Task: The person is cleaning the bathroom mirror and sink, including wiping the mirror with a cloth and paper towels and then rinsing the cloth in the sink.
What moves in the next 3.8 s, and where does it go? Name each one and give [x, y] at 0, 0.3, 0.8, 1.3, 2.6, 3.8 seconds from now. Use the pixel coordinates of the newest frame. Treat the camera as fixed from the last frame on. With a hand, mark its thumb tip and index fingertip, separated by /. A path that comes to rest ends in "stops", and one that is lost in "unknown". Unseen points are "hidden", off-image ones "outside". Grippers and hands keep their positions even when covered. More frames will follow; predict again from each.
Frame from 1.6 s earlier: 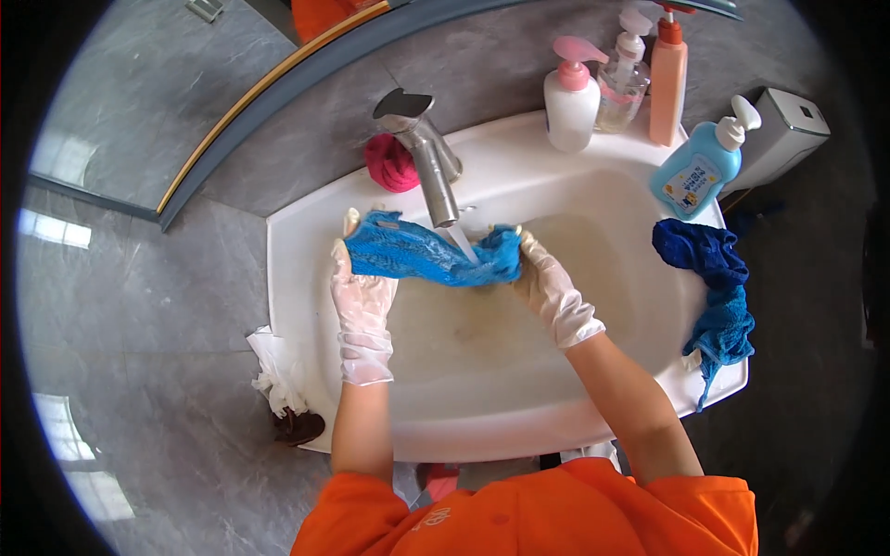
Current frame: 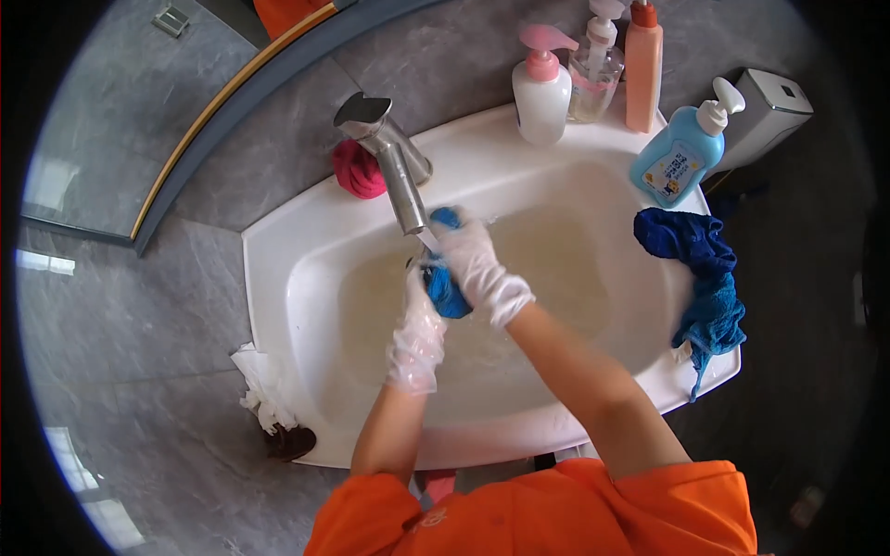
wet light blue cloth: [444, 279] [406, 276] [415, 258] [384, 263] [382, 276] [420, 291]
left hand: [410, 254]/[432, 253] [385, 268]/[419, 255] [341, 238]/[361, 233] [290, 253]/[305, 230] [331, 263]/[349, 244] [417, 280]/[445, 282]
right hand: [426, 240]/[428, 225] [397, 285]/[413, 262] [487, 212]/[472, 234] [472, 231]/[458, 241] [417, 231]/[397, 251] [395, 353]/[399, 351]

